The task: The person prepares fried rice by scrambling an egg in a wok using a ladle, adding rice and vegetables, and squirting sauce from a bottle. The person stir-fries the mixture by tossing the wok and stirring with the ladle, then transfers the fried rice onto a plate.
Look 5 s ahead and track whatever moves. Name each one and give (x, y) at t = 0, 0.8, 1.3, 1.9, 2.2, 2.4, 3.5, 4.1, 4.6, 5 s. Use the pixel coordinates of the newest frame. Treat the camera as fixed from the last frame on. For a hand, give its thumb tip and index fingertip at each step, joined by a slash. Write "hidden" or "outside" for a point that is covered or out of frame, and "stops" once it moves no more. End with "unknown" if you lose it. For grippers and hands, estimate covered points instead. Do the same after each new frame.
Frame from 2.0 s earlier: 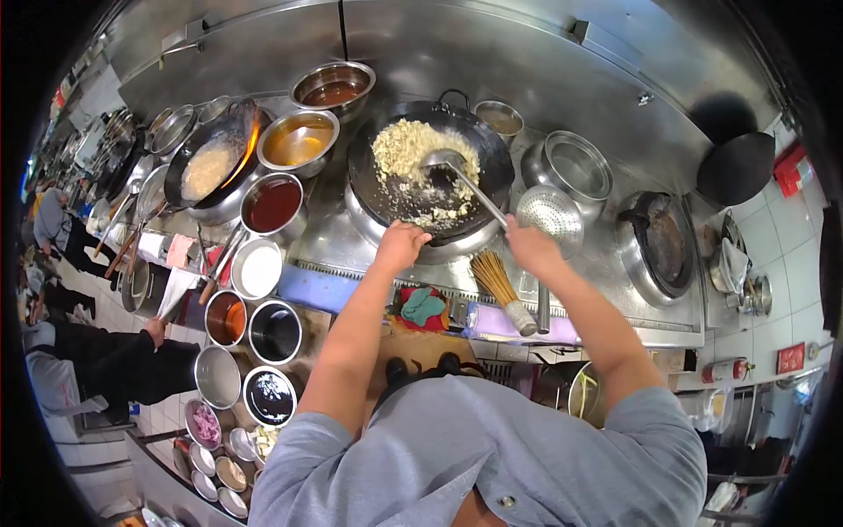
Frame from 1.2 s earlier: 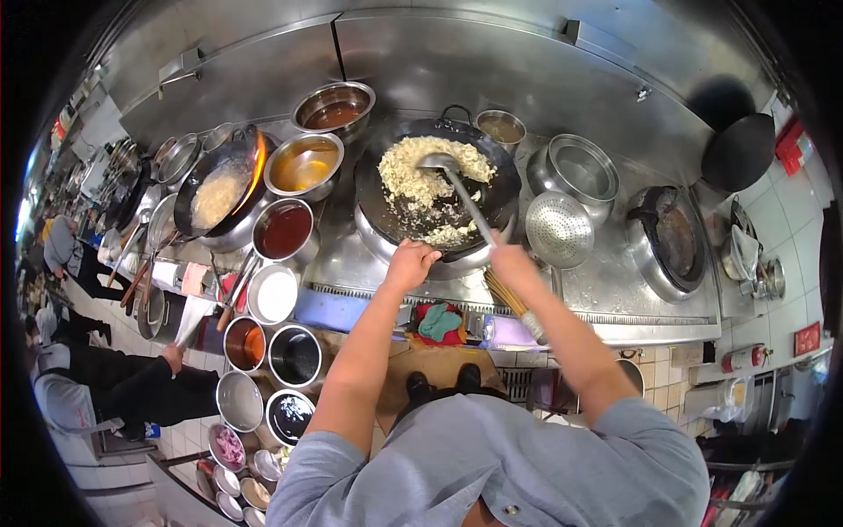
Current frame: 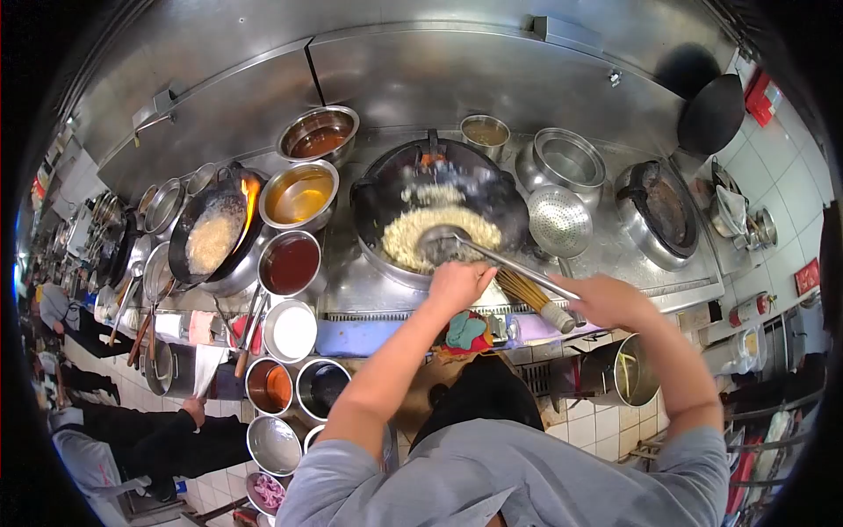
black wok: (440, 217) (436, 215) (430, 197) (441, 194) (446, 200) (442, 197) (440, 218) (437, 195) stops
long steel ladle with wooden grip: (503, 263) (491, 257) (527, 256) (501, 212) (480, 248) (530, 263) (496, 254) (483, 205) (471, 159) (491, 144)
left hand: (493, 279)/(483, 282) (490, 278)/(481, 282) (465, 266)/(457, 269) (459, 264)/(450, 266) (469, 267)/(461, 268) (475, 275)/(468, 276) (491, 281)/(477, 285) (466, 265)/(456, 268) stops
right hand: (569, 308)/(554, 275) (560, 303)/(540, 275) (582, 312)/(577, 288) (547, 254)/(540, 239) (534, 296)/(527, 273) (603, 339)/(588, 299) (565, 299)/(547, 277) (522, 169)/(527, 177) (468, 56)/(479, 76) (492, 62)/(502, 78)

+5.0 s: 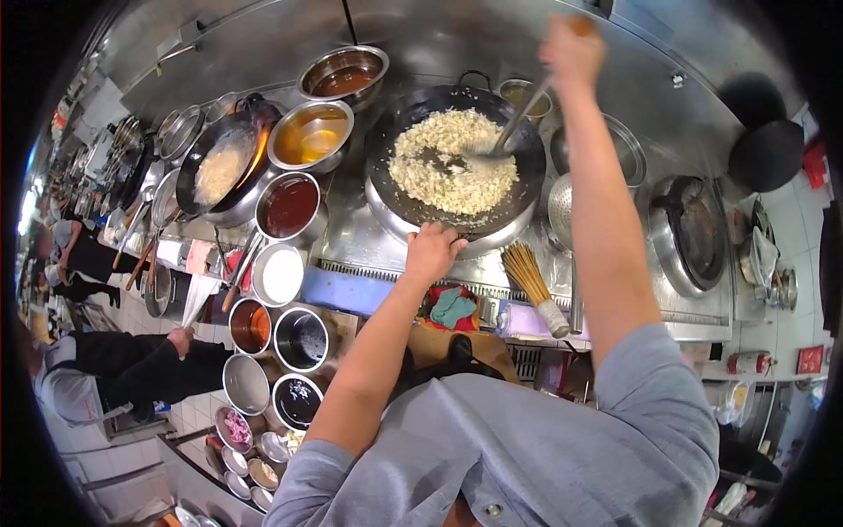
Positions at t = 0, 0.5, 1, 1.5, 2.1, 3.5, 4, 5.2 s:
black wok: (456, 161) (459, 163) (461, 162) (464, 159) (461, 159) (439, 227) (438, 213) (448, 234)
long steel ladle with wooden grip: (518, 116) (498, 124) (516, 147) (525, 93) (488, 168) (524, 225) (522, 221) (521, 231)
left hand: (464, 243)/(453, 239) (462, 242)/(450, 239) (460, 244)/(447, 243) (458, 243)/(446, 240) (456, 240)/(443, 239) (493, 309)/(474, 309) (501, 279)/(482, 282) (499, 312)/(481, 313)
right hand: (536, 23)/(545, 44) (504, 17)/(517, 38) (543, 86)/(545, 109) (559, 27)/(566, 44) (502, 99)/(519, 128) (605, 93)/(614, 118) (624, 103)/(628, 133) (617, 138)/(623, 162)

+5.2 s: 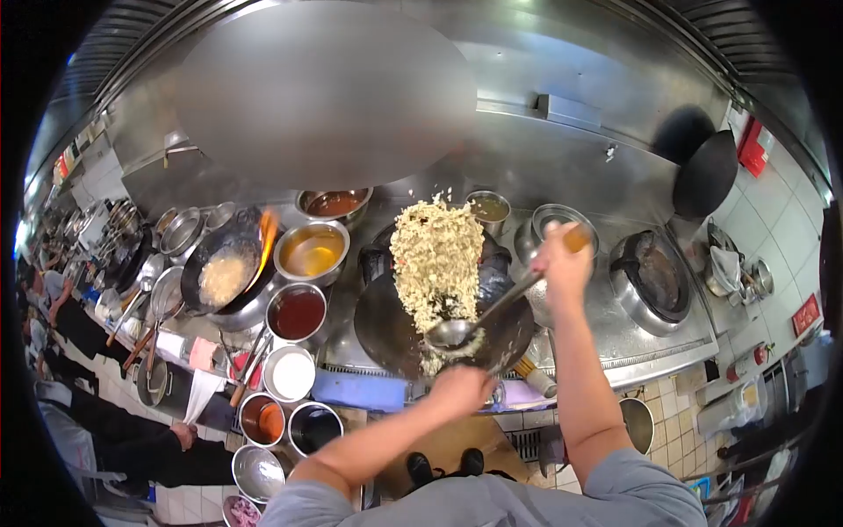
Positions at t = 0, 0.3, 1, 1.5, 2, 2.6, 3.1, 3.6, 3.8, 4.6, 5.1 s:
black wok: (444, 323) (441, 292) (446, 302) (442, 280) stops
long steel ladle with wooden grip: (502, 300) (474, 277) (484, 298) (476, 288) (475, 285) (477, 290) (485, 286) (481, 278) (502, 318) (475, 307) (465, 309)
left hand: (495, 376)/(480, 383) (482, 372)/(469, 379) (491, 340)/(477, 348) (488, 340)/(472, 347) (479, 348)/(467, 354) (453, 329)/(447, 327) stops
right hand: (554, 220)/(562, 235) (533, 227)/(540, 239) (556, 213)/(562, 229) (544, 221)/(551, 233) (535, 250)/(539, 258) (490, 325)/(490, 325) (513, 337)/(509, 308) (504, 321)/(504, 307) (538, 353)/(531, 342) (506, 349)/(504, 337) (500, 337)/(494, 331)

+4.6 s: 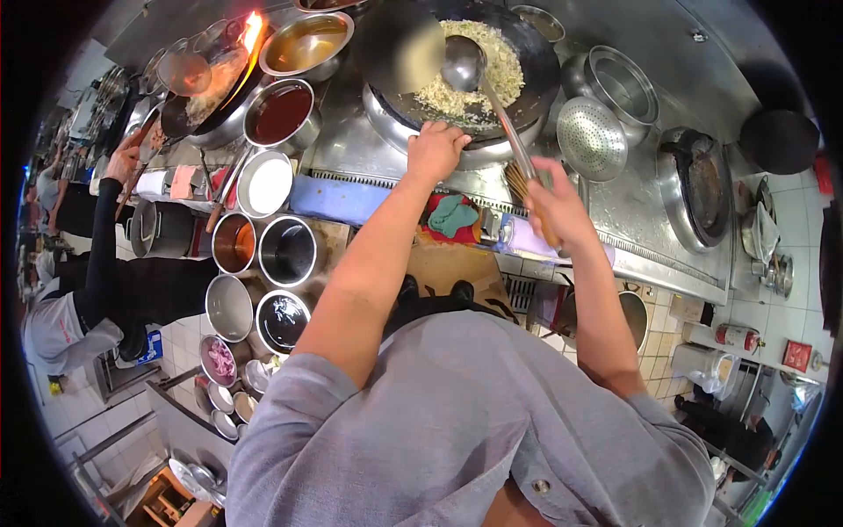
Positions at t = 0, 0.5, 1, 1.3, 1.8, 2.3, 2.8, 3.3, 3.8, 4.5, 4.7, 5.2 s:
black wok: (461, 70) (463, 73) (468, 71) (468, 69) (465, 68) (457, 67) (460, 61) (457, 90) (448, 109) (452, 63) stops
long steel ladle with wooden grip: (501, 116) (487, 115) (487, 107) (478, 124) (496, 67) (545, 100) (529, 127) (499, 102) (554, 191) (486, 109) (479, 128) (518, 155)
left hand: (468, 140)/(460, 138) (467, 139)/(459, 136) (466, 140)/(458, 138) (465, 138)/(458, 136) (465, 142)/(456, 139) (463, 138)/(457, 138) (478, 145)/(469, 144) (489, 196)/(476, 198) (499, 183)/(482, 182) (469, 143)/(461, 143) stops
right hand: (530, 181)/(530, 164) (526, 163)/(520, 154) (502, 159)/(505, 150) (509, 163)/(504, 159) (503, 114)/(509, 104) (579, 172)/(578, 142) (587, 262)/(587, 208) (563, 191)/(551, 150) (650, 286)/(632, 232) (542, 187)/(540, 160) (538, 200)/(533, 170) (569, 239)/(568, 207)

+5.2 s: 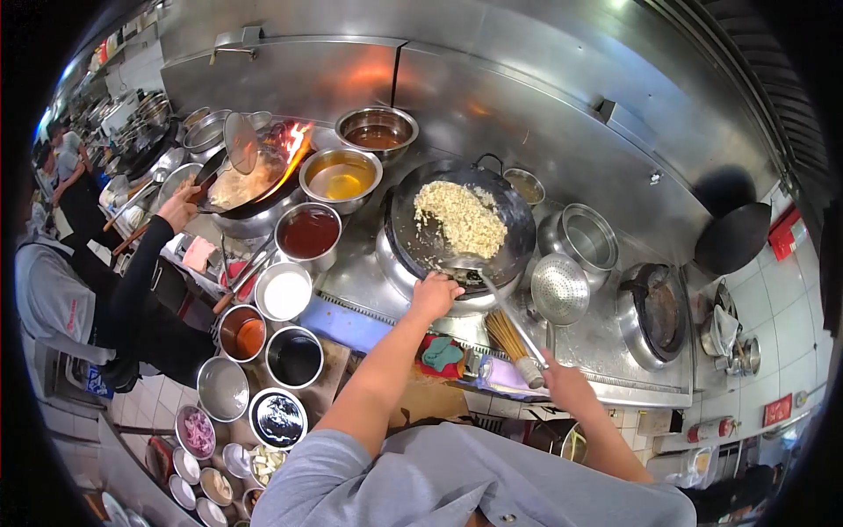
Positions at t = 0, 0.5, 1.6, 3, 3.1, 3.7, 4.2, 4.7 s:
black wok: (462, 225) (462, 230) (462, 232) (467, 229) (469, 223) (460, 269) (462, 257) (457, 226)
long steel ladle with wooden grip: (503, 306) (495, 288) (527, 279) (490, 286) (510, 287) (502, 259) (522, 317) (518, 314)
left hand: (462, 291)/(454, 292) (461, 290)/(453, 290) (460, 288)/(452, 286) (467, 292)/(459, 289) (470, 295)/(460, 295) (478, 352)/(469, 352) (495, 316)/(482, 318) (462, 294)/(453, 295)
right hand: (540, 369)/(539, 345) (531, 350)/(530, 321) (568, 309)/(563, 292) (523, 354)/(526, 325) (546, 379)/(547, 343) (537, 333)/(533, 307) (591, 380)/(578, 350) (563, 384)/(565, 360)

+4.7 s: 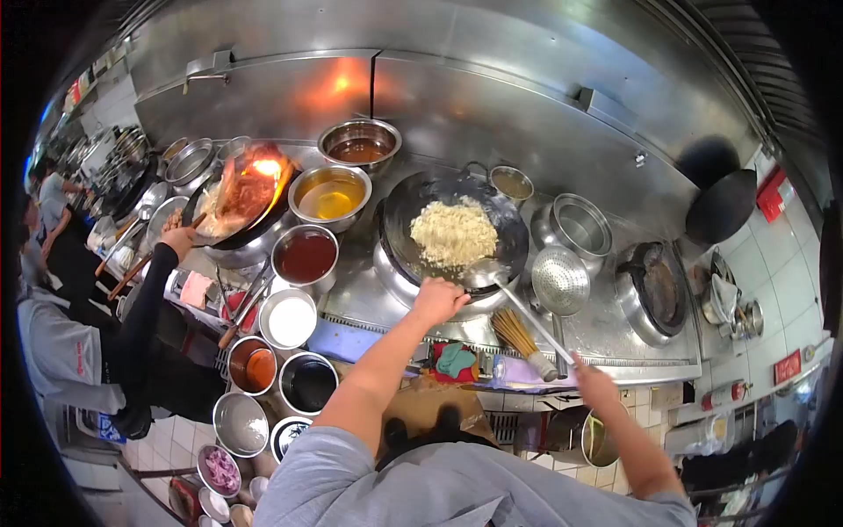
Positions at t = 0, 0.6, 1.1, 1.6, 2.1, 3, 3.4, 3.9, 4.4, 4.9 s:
black wok: (454, 232) (462, 230) (466, 233) (464, 278) (459, 241) (456, 232) (460, 232) (463, 232) (463, 243) (460, 253)
long steel ladle with wooden grip: (524, 311) (483, 262) (469, 272) (536, 335) (516, 307) (526, 293) (503, 296) (496, 288) (513, 294) (546, 334)
left hand: (468, 300)/(459, 301) (452, 294)/(443, 295) (467, 299)/(460, 300) (506, 328)/(492, 330) (487, 319)/(476, 322) (469, 296)/(460, 296) (469, 296)/(459, 296) (474, 299)/(467, 298) (495, 313)/(485, 314) (492, 329)/(480, 333)
right hand: (577, 373)/(577, 350) (524, 311)/(522, 291) (508, 325)/(507, 306) (616, 397)/(601, 367) (574, 382)/(567, 350) (561, 358)/(563, 336) (546, 347)/(543, 329) (537, 353)/(537, 327) (575, 351)/(563, 322) (617, 386)/(603, 355)

